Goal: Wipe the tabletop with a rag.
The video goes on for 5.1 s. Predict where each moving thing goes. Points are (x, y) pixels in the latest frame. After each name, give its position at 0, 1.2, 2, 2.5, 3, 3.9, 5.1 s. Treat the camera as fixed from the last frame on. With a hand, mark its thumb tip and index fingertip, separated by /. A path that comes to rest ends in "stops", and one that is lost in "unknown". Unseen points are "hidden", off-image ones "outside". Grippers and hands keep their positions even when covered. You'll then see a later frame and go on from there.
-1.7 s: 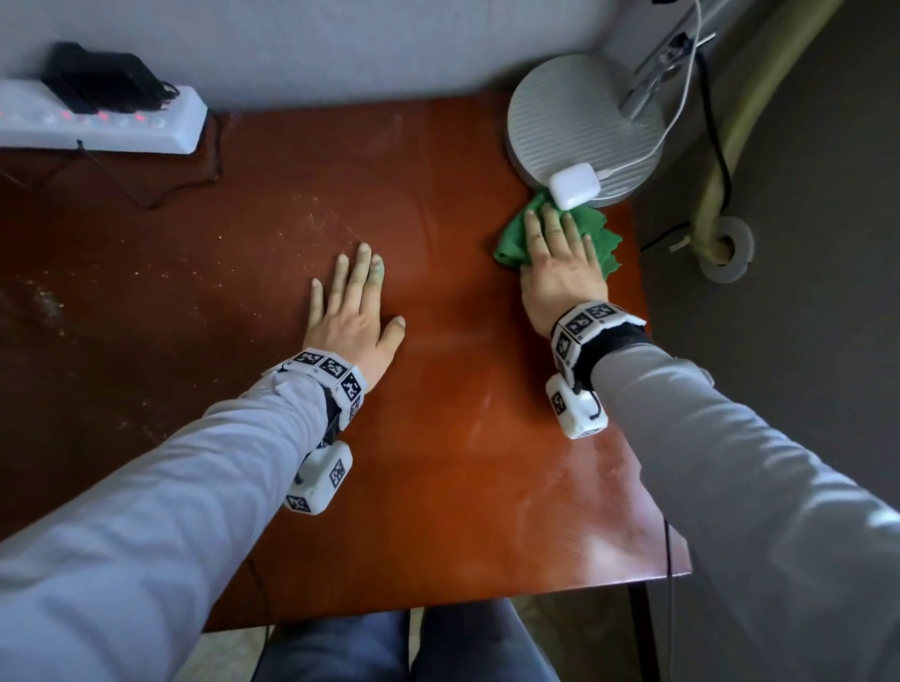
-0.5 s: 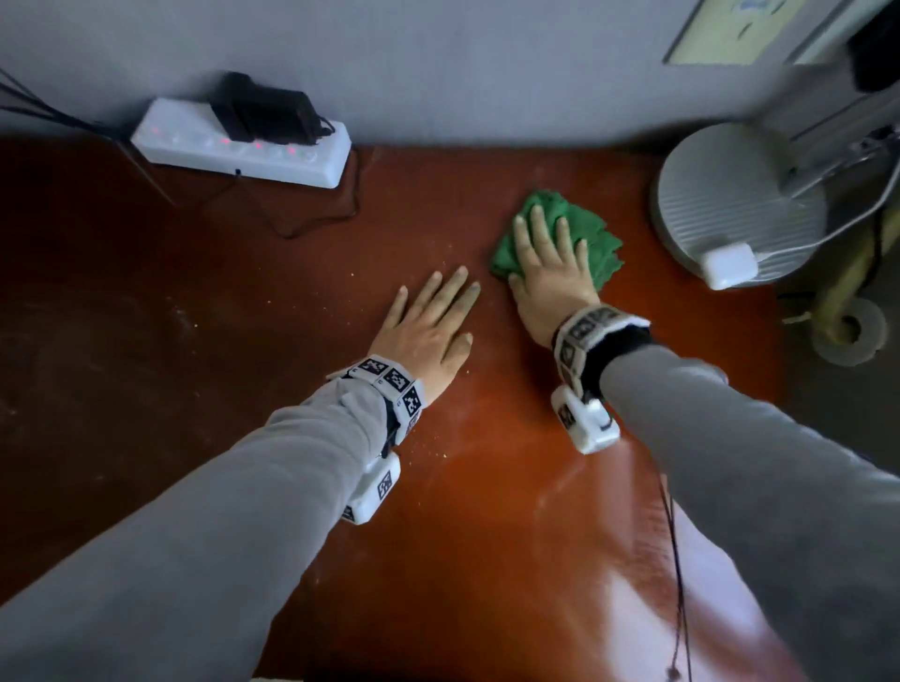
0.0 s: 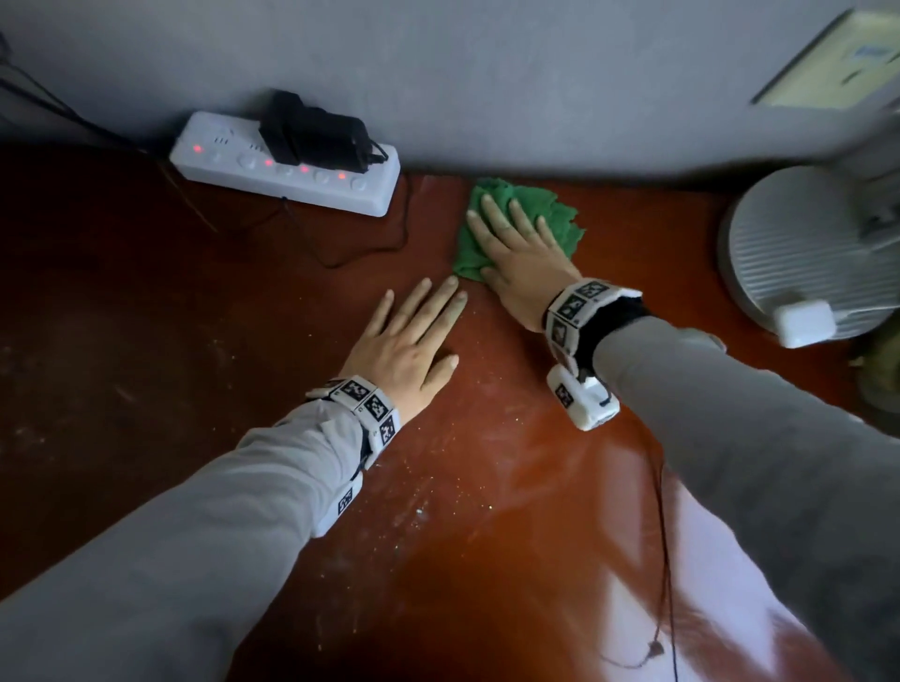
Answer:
green rag: (516, 231) (458, 214) (615, 344) (519, 460) (390, 615) outside outside
left hand: (453, 357)/(457, 296) (408, 352)/(403, 295) (387, 509)/(375, 444) (335, 582)/(334, 524) (290, 631)/(299, 561) outside/(249, 621) outside/(204, 641)
right hand: (491, 264)/(479, 207) (433, 254)/(414, 195) (570, 374)/(578, 315) (485, 500)/(477, 438) (363, 662)/(345, 597) (507, 677)/(546, 630) outside/(503, 636)

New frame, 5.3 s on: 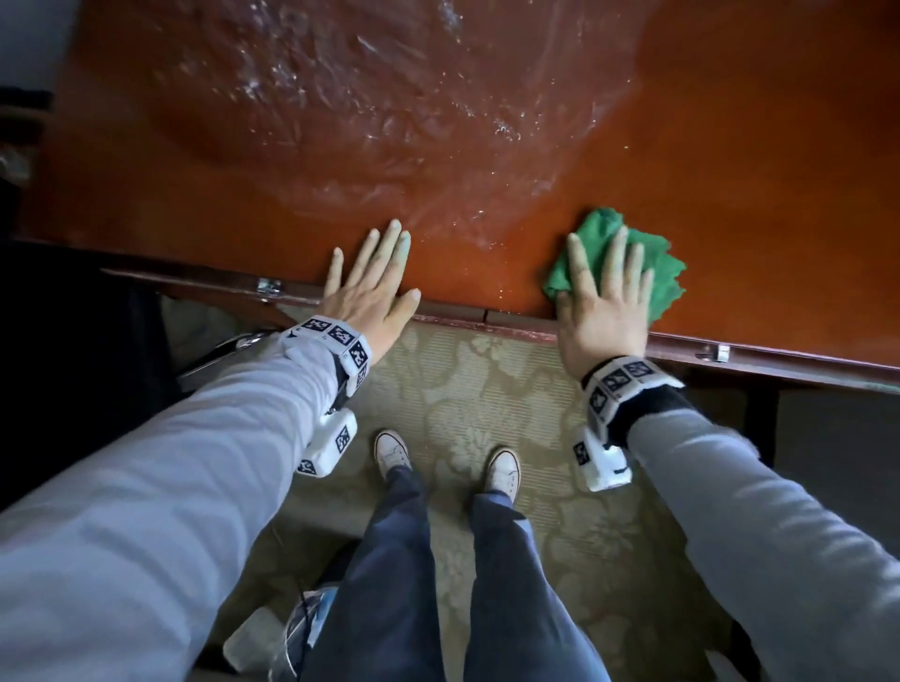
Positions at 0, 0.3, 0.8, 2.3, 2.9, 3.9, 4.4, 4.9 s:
green rag: (615, 267) (483, 260) (461, 245) (700, 16) outside outside (598, 70) (492, 75)
left hand: (409, 290)/(403, 233) (373, 277)/(379, 223) (391, 252)/(397, 199) (537, 48)/outside (575, 14)/outside (574, 8)/outside (512, 63)/(527, 2) (411, 108)/(420, 52)
right hand: (561, 296)/(575, 240) (454, 293)/(453, 233) (429, 282)/(421, 221) (643, 52)/outside outside outside (577, 116)/(560, 51) (451, 123)/(445, 63)

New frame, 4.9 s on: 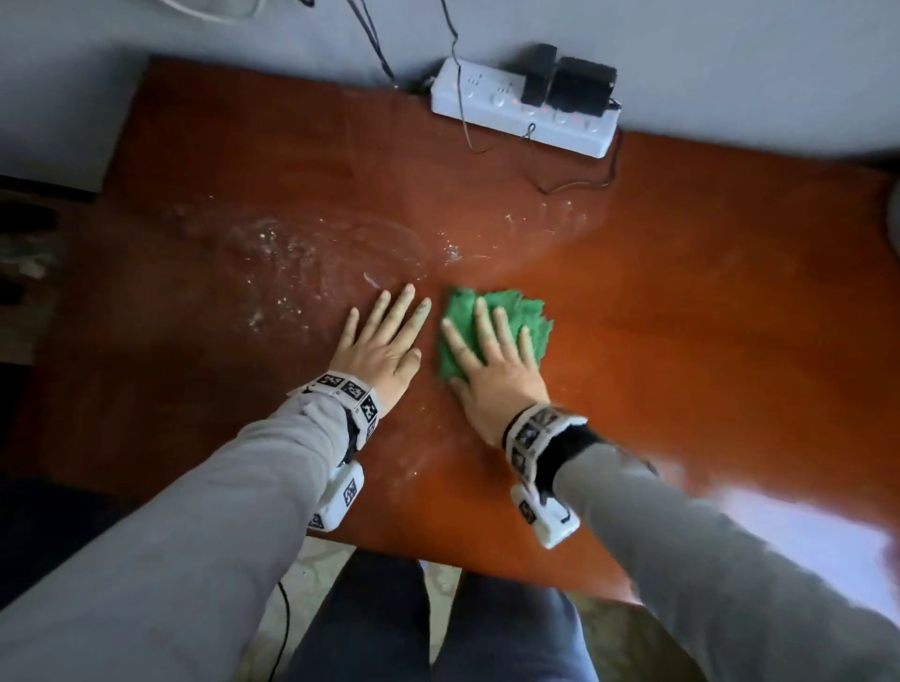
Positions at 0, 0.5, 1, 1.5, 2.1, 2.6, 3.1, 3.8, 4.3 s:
green rag: (494, 333) (529, 323) (631, 258) (635, 248) (623, 213) (634, 185) (593, 197) (570, 207) (489, 223)
thin black adapter cable: (546, 193) (546, 193) (546, 193) (541, 179) (540, 133) (518, 128) (521, 145) stops
left hand: (413, 349)/(425, 298) (387, 355)/(401, 305) (451, 274)/(453, 229) (550, 231)/(557, 202) (555, 182)/(564, 138) (528, 184)/(541, 141) (504, 205)/(516, 165) (380, 255)/(387, 209) (332, 266)/(343, 221)
right hand: (452, 375)/(449, 319) (479, 354)/(495, 299) (583, 276)/(607, 228) (584, 271)/(611, 219) (568, 235)/(591, 183) (586, 203)/(611, 157) (553, 224)/(566, 172) (526, 223)/(554, 178) (455, 250)/(469, 196)

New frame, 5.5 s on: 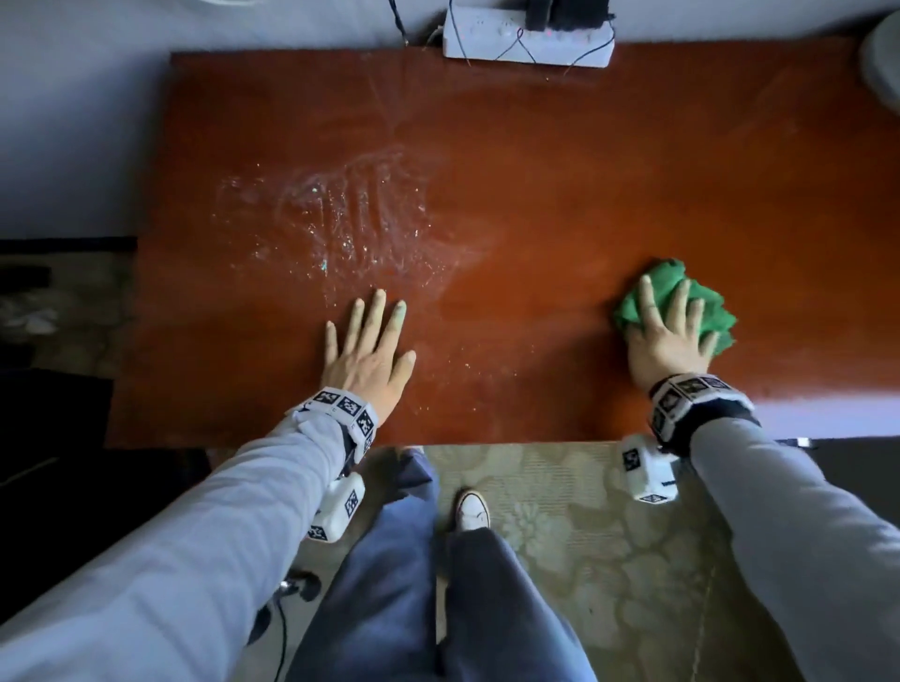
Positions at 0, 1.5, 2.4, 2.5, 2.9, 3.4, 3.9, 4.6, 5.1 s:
green rag: (675, 309) (767, 403) (690, 301) (688, 284) (489, 352) (399, 366) (419, 351) (472, 245) (387, 283)
left hand: (409, 351)/(400, 301) (514, 382)/(492, 328) (451, 382)/(435, 336) (420, 377)/(402, 331) (338, 373)/(337, 326) (304, 388)/(312, 338) (334, 390)/(327, 336) (345, 295)/(320, 254) (292, 291)/(294, 250)
right hand: (628, 329)/(645, 282) (714, 406)/(771, 378) (641, 329)/(665, 275) (632, 305)/(662, 255) (472, 394)/(461, 331) (388, 406)/(369, 343) (396, 391)/(384, 330) (448, 292)/(439, 230) (372, 323)/(353, 262)

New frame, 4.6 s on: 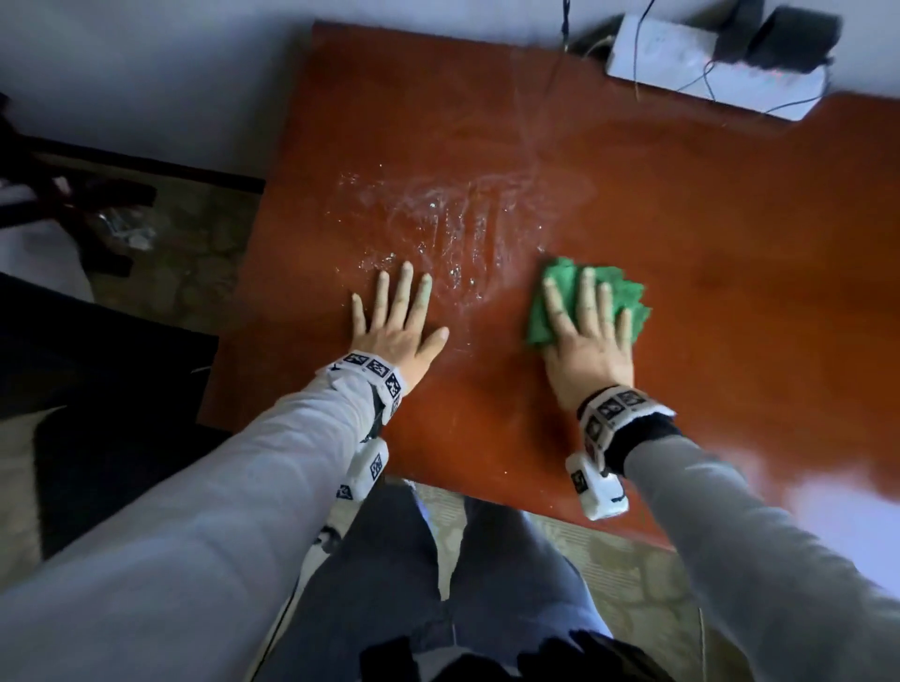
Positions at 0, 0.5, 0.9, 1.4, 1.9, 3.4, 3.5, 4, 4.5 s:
green rag: (588, 304) (488, 324) (434, 289) (537, 246) (630, 230) (369, 189) (399, 250) (351, 202) (305, 227)
left hand: (442, 325)/(425, 275) (391, 310)/(399, 265) (349, 295)/(362, 247) (340, 283)/(353, 237) (372, 240)/(380, 195) (406, 236)/(400, 184) (421, 307)/(428, 250) (378, 246)/(383, 197) (339, 264)/(339, 215)
right hand: (547, 344)/(555, 279) (463, 360)/(459, 295) (393, 331)/(401, 263) (484, 274)/(515, 215) (574, 248)/(621, 199) (488, 303)/(526, 246) (484, 308)/(518, 249) (468, 320)/(490, 263) (461, 361)/(465, 304)

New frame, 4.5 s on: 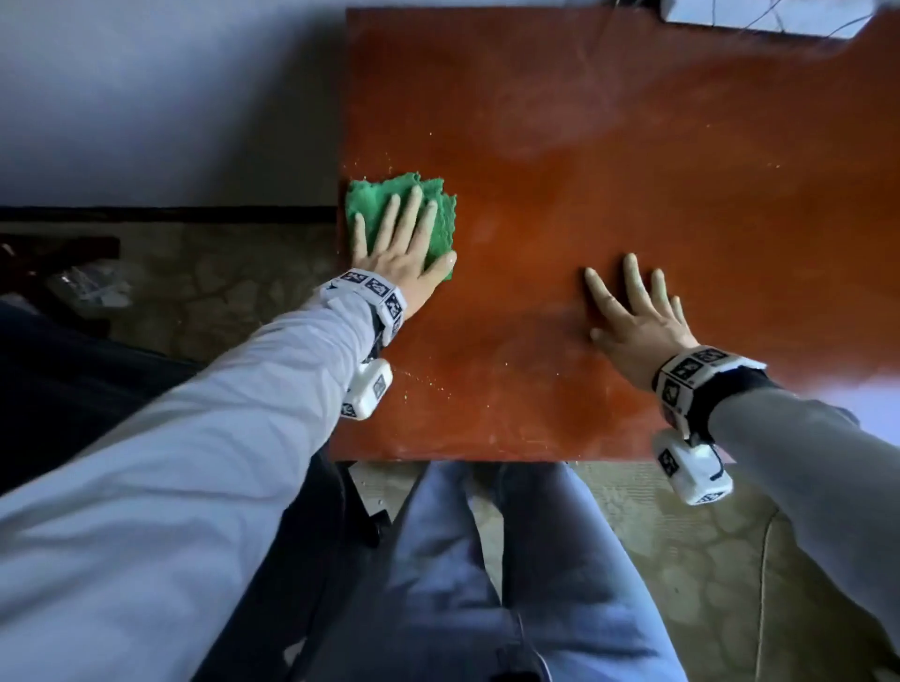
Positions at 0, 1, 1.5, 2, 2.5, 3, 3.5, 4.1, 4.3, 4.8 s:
green rag: (402, 225) (528, 408) (662, 420) (424, 407) (359, 354) (395, 282) (406, 214) (379, 125) (371, 98) (401, 81)
left hand: (449, 257)/(432, 207) (579, 419)/(550, 368) (694, 450)/(687, 396) (457, 416)/(443, 370) (398, 366)/(369, 322) (433, 307)/(422, 254) (450, 240)/(435, 187) (419, 150)/(401, 98) (417, 132)/(395, 80) (439, 115)/(429, 63)
right hand: (595, 331)/(591, 271) (759, 399)/(749, 347) (744, 395)/(745, 351) (574, 427)/(576, 369) (525, 382)/(528, 331) (511, 339)/(510, 287) (495, 270)/(487, 213) (478, 205)/(479, 142) (477, 203)/(477, 138) (478, 194)/(493, 122)

